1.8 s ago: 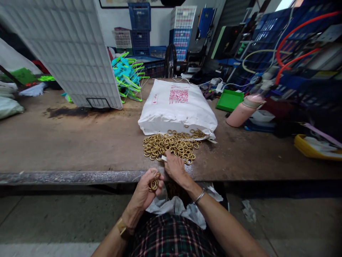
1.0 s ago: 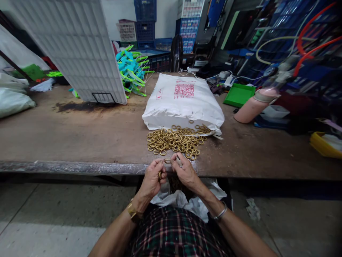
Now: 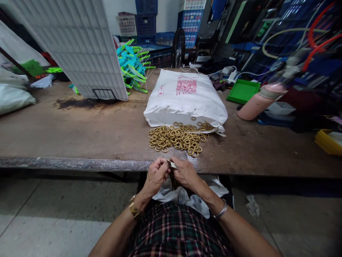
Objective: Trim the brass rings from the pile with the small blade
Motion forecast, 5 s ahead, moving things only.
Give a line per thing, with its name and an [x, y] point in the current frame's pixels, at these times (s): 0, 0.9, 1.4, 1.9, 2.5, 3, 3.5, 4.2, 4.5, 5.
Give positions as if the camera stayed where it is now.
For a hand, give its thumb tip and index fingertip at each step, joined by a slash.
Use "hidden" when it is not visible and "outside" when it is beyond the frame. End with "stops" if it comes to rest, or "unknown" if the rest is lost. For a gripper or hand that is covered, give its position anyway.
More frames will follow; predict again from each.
small white-handled blade: [173, 165] [169, 151] [169, 149] [181, 153] [180, 156] [173, 163] [171, 160] [163, 143] [169, 145] [184, 145]
bunch of brass rings: hidden [159, 177] [156, 173] hidden hidden hidden hidden [153, 173] [153, 171] [164, 165]
brass ring: hidden hidden [166, 154] [173, 158] [170, 162] [169, 162] [167, 165] hidden hidden hidden
left hand: [169, 162]/[167, 166] [163, 162]/[164, 169] [159, 161]/[158, 164] [173, 165]/[175, 160] [171, 161]/[169, 165] [167, 160]/[166, 165] [168, 165]/[165, 170] [156, 161]/[159, 160] [156, 158]/[156, 162] [167, 151]/[167, 150]
right hand: [175, 167]/[170, 166] [170, 152]/[171, 150] [171, 152]/[171, 149] [175, 156]/[173, 156] [171, 157]/[172, 163] [176, 166]/[170, 165] [175, 162]/[171, 160] [167, 146]/[165, 142] [172, 148]/[169, 144] [175, 147]/[177, 148]

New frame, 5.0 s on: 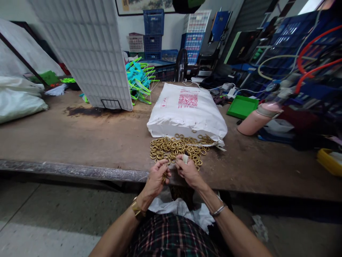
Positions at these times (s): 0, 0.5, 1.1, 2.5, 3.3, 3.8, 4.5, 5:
small white-handled blade: [185, 158] [185, 159] [184, 163] [180, 172] [179, 166] [165, 162] [181, 167] [183, 176]
bunch of brass rings: [165, 177] hidden hidden hidden [169, 200] hidden hidden hidden
brass ring: [168, 161] [173, 164] [173, 165] [175, 170] [173, 190] hidden hidden hidden
brass ring: hidden hidden hidden hidden hidden hidden [175, 168] [173, 180]
left hand: [168, 163]/[168, 162] [174, 164]/[173, 170] [178, 166]/[175, 172] [180, 167]/[177, 173] [178, 189]/[175, 194] [171, 187]/[171, 186] [176, 188]/[176, 192] [173, 176]/[171, 182]
right hand: [176, 159]/[177, 161] [177, 160]/[176, 161] [177, 162]/[178, 167] [181, 173]/[179, 176] [183, 171]/[179, 168] [168, 165]/[169, 161] [179, 167]/[176, 166] [177, 174]/[176, 176]

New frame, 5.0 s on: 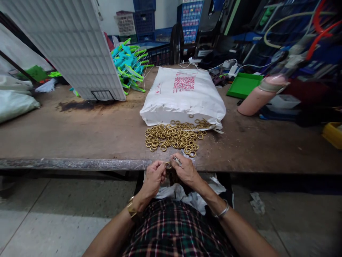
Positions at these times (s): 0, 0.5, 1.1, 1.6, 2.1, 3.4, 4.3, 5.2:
small white-handled blade: [177, 161] [174, 162] [177, 161] [171, 167] [167, 151] [170, 152] [171, 160] [164, 149]
brass ring: [168, 166] [167, 165] [168, 166] [166, 167] [160, 169] hidden hidden hidden
brass ring: hidden hidden hidden hidden hidden [164, 155] [165, 159] [160, 166]
left hand: [166, 162]/[165, 168] [168, 165]/[167, 170] [167, 167]/[166, 172] [165, 166]/[165, 170] [160, 167]/[162, 171] [158, 157]/[158, 159] [162, 159]/[162, 165] [160, 165]/[164, 173]
right hand: [171, 160]/[170, 162] [168, 162]/[171, 168] [172, 160]/[171, 165] [172, 170]/[168, 168] [171, 154]/[170, 151] [167, 153]/[167, 153] [169, 160]/[168, 164] [170, 152]/[166, 148]

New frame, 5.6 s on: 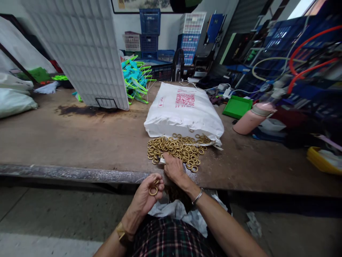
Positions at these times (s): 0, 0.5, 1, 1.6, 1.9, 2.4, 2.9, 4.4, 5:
small white-handled blade: [162, 161] [181, 166] [177, 170] [174, 172] [176, 169] [168, 178] [170, 161] [180, 166] [178, 170]
bunch of brass rings: [153, 188] hidden hidden hidden hidden hidden [158, 194] hidden hidden
brass ring: hidden [171, 170] [170, 179] [168, 176] [166, 176] [165, 177] [163, 180] hidden hidden
brass ring: hidden hidden hidden hidden hidden hidden hidden [171, 171] [168, 179]
left hand: [157, 176]/[159, 176] [163, 171]/[162, 167] [169, 180]/[172, 177] [167, 177]/[167, 181] [166, 177]/[165, 182] [165, 176]/[164, 181] [163, 179]/[164, 185] [165, 175]/[167, 168] [166, 178]/[167, 181]
right hand: [169, 162]/[164, 159] [171, 166]/[173, 170] [168, 180]/[172, 181] [167, 172]/[172, 179] [170, 170]/[172, 177] [172, 182]/[167, 179] [174, 165]/[171, 160] [171, 170]/[171, 171] [170, 172]/[171, 179]

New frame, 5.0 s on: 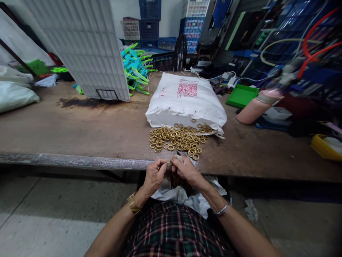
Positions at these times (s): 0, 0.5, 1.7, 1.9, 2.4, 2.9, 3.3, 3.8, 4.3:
small white-handled blade: [180, 157] [177, 158] [172, 156] [170, 149] [173, 149] [175, 158] [174, 158] [170, 163] [169, 152]
bunch of brass rings: hidden hidden hidden [160, 178] [158, 172] hidden hidden hidden hidden
brass ring: hidden hidden hidden hidden [169, 151] [167, 159] [167, 161] [167, 162] [168, 166]
left hand: [168, 164]/[169, 167] [169, 164]/[169, 169] [170, 169]/[170, 177] [165, 164]/[167, 171] [161, 160]/[160, 163] [166, 159]/[165, 164] [167, 161]/[167, 167] [166, 161]/[165, 166] [167, 165]/[168, 172]
right hand: [171, 158]/[173, 165] [172, 159]/[172, 164] [176, 159]/[173, 156] [173, 153]/[172, 146] [174, 151]/[172, 148] [169, 156]/[169, 160] [168, 157]/[171, 164] [173, 167]/[169, 166] [174, 156]/[171, 152]

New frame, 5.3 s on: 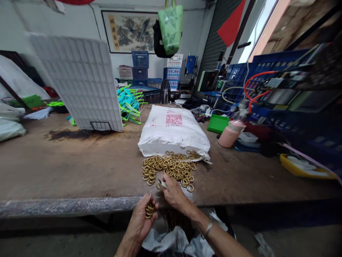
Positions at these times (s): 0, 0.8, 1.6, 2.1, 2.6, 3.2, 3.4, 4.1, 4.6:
small white-handled blade: [163, 183] [170, 200] [178, 202] [175, 204] [175, 203] [178, 210] [177, 211] [194, 189] [192, 187]
bunch of brass rings: [150, 210] hidden [163, 227] hidden hidden hidden hidden [170, 226] [168, 222]
brass ring: [159, 186] [160, 214] [170, 210] [176, 205] [178, 211] [177, 210] [176, 210] hidden hidden
left hand: [152, 193]/[152, 200] [162, 208]/[162, 214] [167, 209]/[166, 214] [172, 203]/[170, 209] [174, 210]/[174, 220] [173, 207]/[174, 215] [174, 206]/[173, 213] [175, 207]/[179, 220] [173, 206]/[172, 209]
right hand: [164, 187]/[161, 184] [162, 201]/[166, 208] [172, 200]/[169, 204] [178, 210]/[170, 203] [181, 208]/[175, 202] [182, 214]/[175, 209] [182, 213]/[174, 208] [194, 190]/[195, 186] [192, 189]/[192, 186]

